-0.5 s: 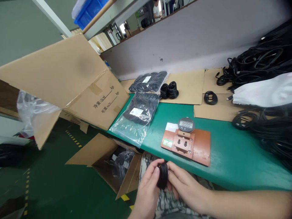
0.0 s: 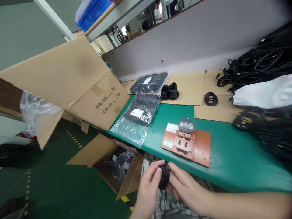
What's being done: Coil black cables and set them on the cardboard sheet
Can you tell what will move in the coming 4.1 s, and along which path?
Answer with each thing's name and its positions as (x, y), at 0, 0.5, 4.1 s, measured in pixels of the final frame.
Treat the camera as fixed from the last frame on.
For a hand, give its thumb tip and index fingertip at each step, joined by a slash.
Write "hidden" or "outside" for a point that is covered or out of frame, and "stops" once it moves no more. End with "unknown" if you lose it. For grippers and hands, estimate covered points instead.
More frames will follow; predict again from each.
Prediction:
small coiled black cable: (164, 176) hidden (183, 102)

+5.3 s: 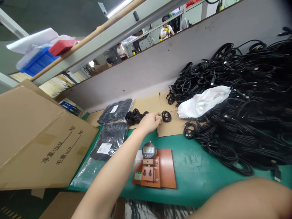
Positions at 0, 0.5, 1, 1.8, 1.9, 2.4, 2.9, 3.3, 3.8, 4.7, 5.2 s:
coiled black cable: (167, 116) (163, 114) (115, 177) outside outside outside outside outside outside outside outside
left hand: (161, 118)/(160, 116) (163, 115)/(163, 117) (127, 169)/(128, 161) (119, 217)/(124, 210) outside/(125, 216) outside outside outside outside outside outside

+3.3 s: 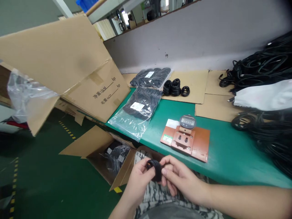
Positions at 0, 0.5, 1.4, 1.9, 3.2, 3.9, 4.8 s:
coiled black cable: (154, 170) (155, 178) (158, 179) (159, 174) (172, 152) (173, 151) (174, 149)
left hand: (158, 166)/(157, 168) (159, 172)/(156, 173) (160, 174)/(158, 175) (163, 183)/(166, 180) (177, 155)/(177, 166) (177, 154)/(177, 166) (177, 151)/(173, 162)
right hand: (162, 169)/(161, 168) (160, 184)/(161, 177) (160, 172)/(161, 176) (164, 168)/(162, 173) (166, 185)/(166, 187) (167, 186)/(164, 186) (165, 185)/(162, 184)

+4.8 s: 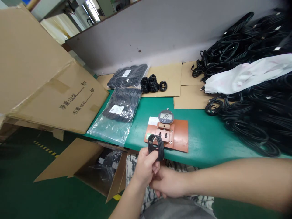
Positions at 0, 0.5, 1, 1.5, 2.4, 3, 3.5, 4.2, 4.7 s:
coiled black cable: (156, 148) (156, 148) (156, 147) (156, 147) (156, 148) (156, 147) (156, 147) (140, 159) (144, 162)
left hand: (159, 150)/(156, 161) (159, 149)/(156, 162) (159, 150)/(156, 162) (159, 149)/(156, 160) (159, 150)/(155, 161) (159, 149)/(155, 161) (159, 149)/(155, 161) (141, 161)/(141, 175) (145, 167)/(147, 172)
right hand: (153, 186)/(150, 186) (153, 186)/(150, 186) (152, 186)/(150, 188) (153, 186)/(150, 188) (153, 186)/(149, 188) (153, 185)/(150, 188) (153, 186)/(150, 188) (154, 178)/(148, 174) (144, 164)/(147, 161)

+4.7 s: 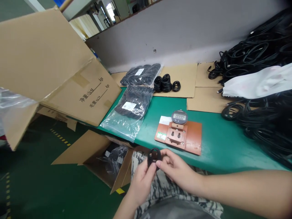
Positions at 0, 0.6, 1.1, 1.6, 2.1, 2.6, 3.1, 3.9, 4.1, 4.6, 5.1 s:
coiled black cable: (155, 159) (154, 164) (154, 165) (154, 165) (155, 165) (154, 165) (154, 170) (158, 175) (158, 173) (161, 173) (159, 157)
left hand: (155, 163)/(157, 169) (156, 168)/(159, 177) (149, 165)/(153, 157) (150, 166)/(152, 161) (153, 165)/(155, 160) (153, 163)/(155, 161) (153, 165)/(153, 165) (159, 178)/(164, 172) (163, 173)/(167, 172) (159, 170)/(162, 180) (158, 154)/(157, 168)
right hand: (156, 160)/(157, 158) (154, 168)/(152, 169) (155, 164)/(158, 164) (155, 166)/(158, 165) (154, 165)/(158, 164) (159, 156)/(162, 167) (155, 163)/(157, 164) (158, 167)/(159, 171) (158, 166)/(159, 169) (160, 159)/(160, 166) (160, 175)/(159, 179)

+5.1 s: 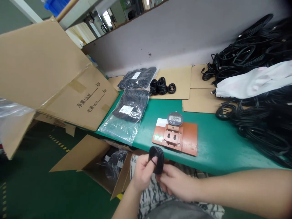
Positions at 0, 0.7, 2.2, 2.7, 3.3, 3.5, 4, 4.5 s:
coiled black cable: (156, 160) (173, 155) (172, 150) stops
left hand: (155, 157)/(155, 171) (174, 154)/(170, 169) (172, 149)/(165, 163) stops
right hand: (158, 178)/(158, 183) (188, 204)/(179, 200) (184, 202)/(180, 199) stops

